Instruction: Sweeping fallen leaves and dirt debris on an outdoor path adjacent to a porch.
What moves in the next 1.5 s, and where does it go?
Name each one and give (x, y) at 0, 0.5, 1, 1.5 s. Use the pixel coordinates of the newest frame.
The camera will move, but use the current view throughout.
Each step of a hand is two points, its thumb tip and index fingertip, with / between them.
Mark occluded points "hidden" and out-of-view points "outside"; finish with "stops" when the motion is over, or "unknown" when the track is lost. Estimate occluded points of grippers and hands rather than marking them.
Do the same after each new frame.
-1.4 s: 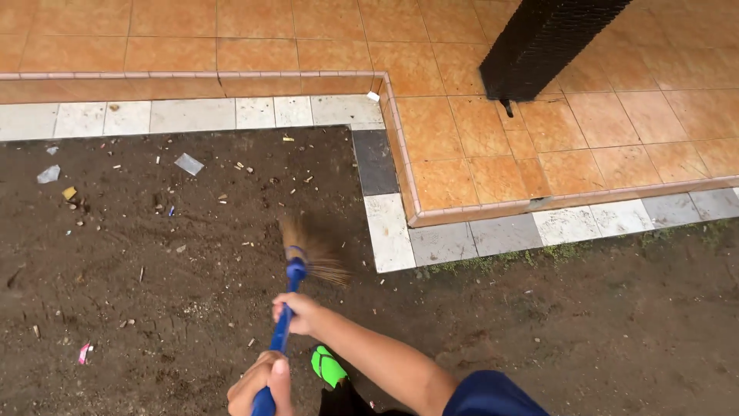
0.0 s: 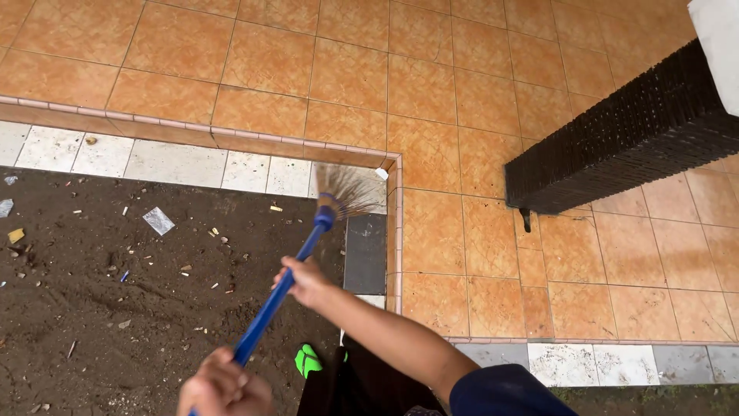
blue-handled stick broom: (296, 265) (324, 235) (349, 227) (358, 235)
small white scrap of litter: (381, 173) (381, 173) (374, 157) (285, 190)
left hand: (204, 376)/(226, 395) (325, 313)/(328, 332) (332, 301)/(352, 314) (332, 292)/(350, 298)
right hand: (283, 257)/(289, 261) (311, 234)/(316, 240) (333, 237)/(336, 240) (336, 244)/(339, 248)

